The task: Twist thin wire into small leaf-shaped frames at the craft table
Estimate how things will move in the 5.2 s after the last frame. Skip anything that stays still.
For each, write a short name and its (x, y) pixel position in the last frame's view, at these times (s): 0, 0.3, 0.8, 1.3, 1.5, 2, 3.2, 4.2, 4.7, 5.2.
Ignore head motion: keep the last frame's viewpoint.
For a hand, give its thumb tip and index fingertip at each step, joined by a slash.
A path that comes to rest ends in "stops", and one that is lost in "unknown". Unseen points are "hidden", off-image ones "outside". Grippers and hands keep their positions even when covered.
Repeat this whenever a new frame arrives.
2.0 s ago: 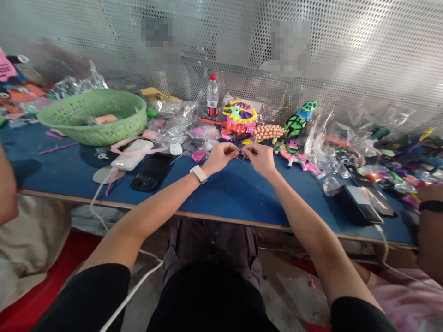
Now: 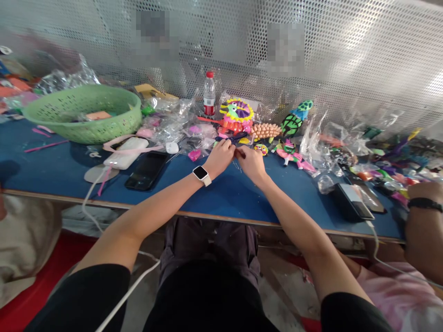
leaf-shaped wire frame: (237, 160) (237, 160) (237, 152) (235, 157) (237, 156) (238, 154) (242, 149) (233, 165) (233, 173) (233, 173)
left hand: (230, 153)/(233, 156) (230, 152)/(233, 155) (238, 149)/(236, 151) (239, 150)/(235, 152) (242, 151)/(236, 152) (240, 164)/(235, 159) (238, 150)/(233, 155) (231, 151)/(230, 152) (218, 150)/(222, 149) (195, 142)/(200, 140)
right hand: (236, 153)/(232, 155) (236, 152)/(233, 154) (238, 143)/(240, 147) (234, 147)/(239, 151) (237, 146)/(240, 150) (238, 146)/(241, 150) (245, 140)/(248, 145) (231, 155)/(235, 154) (236, 159)/(237, 159) (232, 162)/(231, 163)

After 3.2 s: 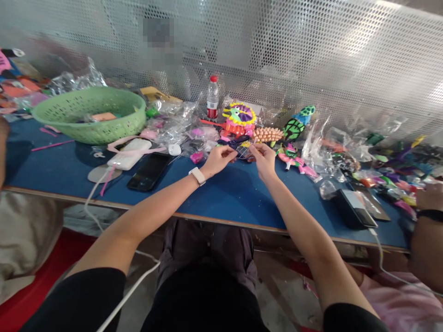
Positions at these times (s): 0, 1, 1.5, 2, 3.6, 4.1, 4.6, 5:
leaf-shaped wire frame: (244, 152) (235, 168) (235, 176) stops
dark clay in clear plastic wrapper: hidden hidden (245, 160) (242, 163) (240, 155) (239, 149) (240, 144) (240, 145)
left hand: (239, 153)/(235, 158) (232, 153)/(232, 155) (220, 152)/(223, 151) (198, 144)/(203, 142) unknown
right hand: (247, 144)/(250, 148) (233, 158)/(237, 156) (238, 162)/(238, 162) (233, 165)/(233, 166) (231, 156)/(232, 151) (235, 151)/(235, 146) (236, 145)/(244, 134) (237, 147)/(244, 138)

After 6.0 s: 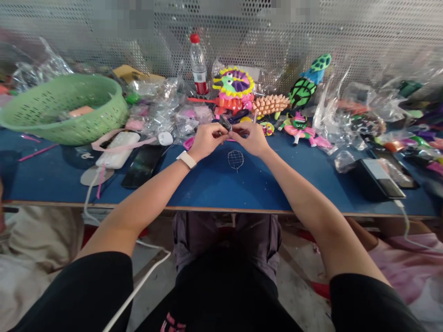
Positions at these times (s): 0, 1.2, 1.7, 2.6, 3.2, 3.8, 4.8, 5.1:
dark clay in clear plastic wrapper: (228, 126) (233, 128) (231, 124) (232, 132) (233, 127) (208, 117) (219, 125) (222, 126)
left hand: (231, 136)/(227, 139) (232, 137)/(232, 126) (230, 123)/(223, 118) (232, 128)/(225, 127) (236, 125)/(232, 124) (211, 110)/(204, 112) (223, 117)/(215, 117) (226, 119)/(219, 119)
right hand: (226, 134)/(227, 134) (235, 125)/(241, 128) (231, 128)/(231, 123) (231, 140)/(229, 132) (232, 131)/(230, 131) (259, 104)/(251, 113) (228, 129)/(230, 127) (229, 131)/(228, 126)

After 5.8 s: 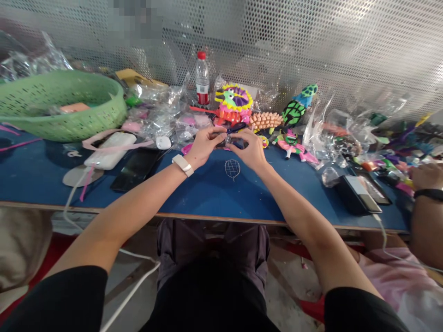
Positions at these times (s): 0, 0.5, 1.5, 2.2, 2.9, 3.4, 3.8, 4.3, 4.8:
dark clay in clear plastic wrapper: (227, 141) (229, 141) (222, 132) (225, 134) (224, 134) (223, 136) (225, 137) (210, 133) hidden
left hand: (230, 134)/(225, 133) (232, 138)/(229, 135) (222, 130)/(213, 126) (229, 139)/(222, 132) (229, 140)/(223, 132) (228, 140)/(224, 132) (232, 141)/(228, 137) (214, 136)/(215, 133) (238, 163)/(242, 150)
right hand: (226, 145)/(225, 139) (227, 145)/(225, 143) (226, 133)/(227, 138) (227, 139)/(226, 136) (227, 137)/(227, 140) (229, 136)/(228, 138) (225, 140)/(227, 146) (245, 130)/(244, 126) (233, 149)/(239, 128)

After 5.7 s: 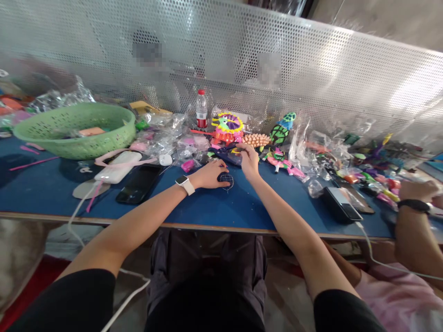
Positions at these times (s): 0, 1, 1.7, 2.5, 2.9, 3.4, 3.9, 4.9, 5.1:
leaf-shaped wire frame: (226, 181) (222, 158) (219, 155) (223, 157) (225, 156) (225, 155) (226, 158) (227, 162) (227, 161)
small piece of dark clay: (243, 153) (240, 152) (237, 152) (230, 155) (230, 155) (226, 152) stops
left hand: (230, 184)/(228, 176) (222, 152)/(217, 154) (219, 150)/(214, 154) (226, 156)/(224, 153) (224, 154)/(222, 152) (228, 155)/(223, 153) (227, 154)/(226, 158) stops
right hand: (239, 149)/(234, 146) (232, 151)/(236, 151) (235, 155)/(230, 151) (224, 155)/(224, 154) (224, 156)/(221, 156) (226, 153)/(226, 150) (226, 151)/(228, 156) stops

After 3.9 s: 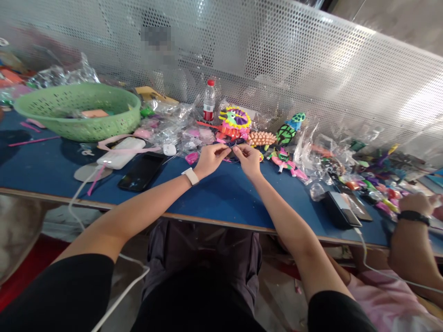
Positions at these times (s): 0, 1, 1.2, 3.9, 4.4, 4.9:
leaf-shaped wire frame: (231, 153) (232, 157) (232, 157) (216, 156) (218, 156) (215, 152)
left hand: (232, 149)/(231, 154) (236, 150)/(231, 158) (235, 149)/(232, 157) (214, 135)/(215, 138) (211, 134)/(212, 138) (211, 129)/(211, 138)

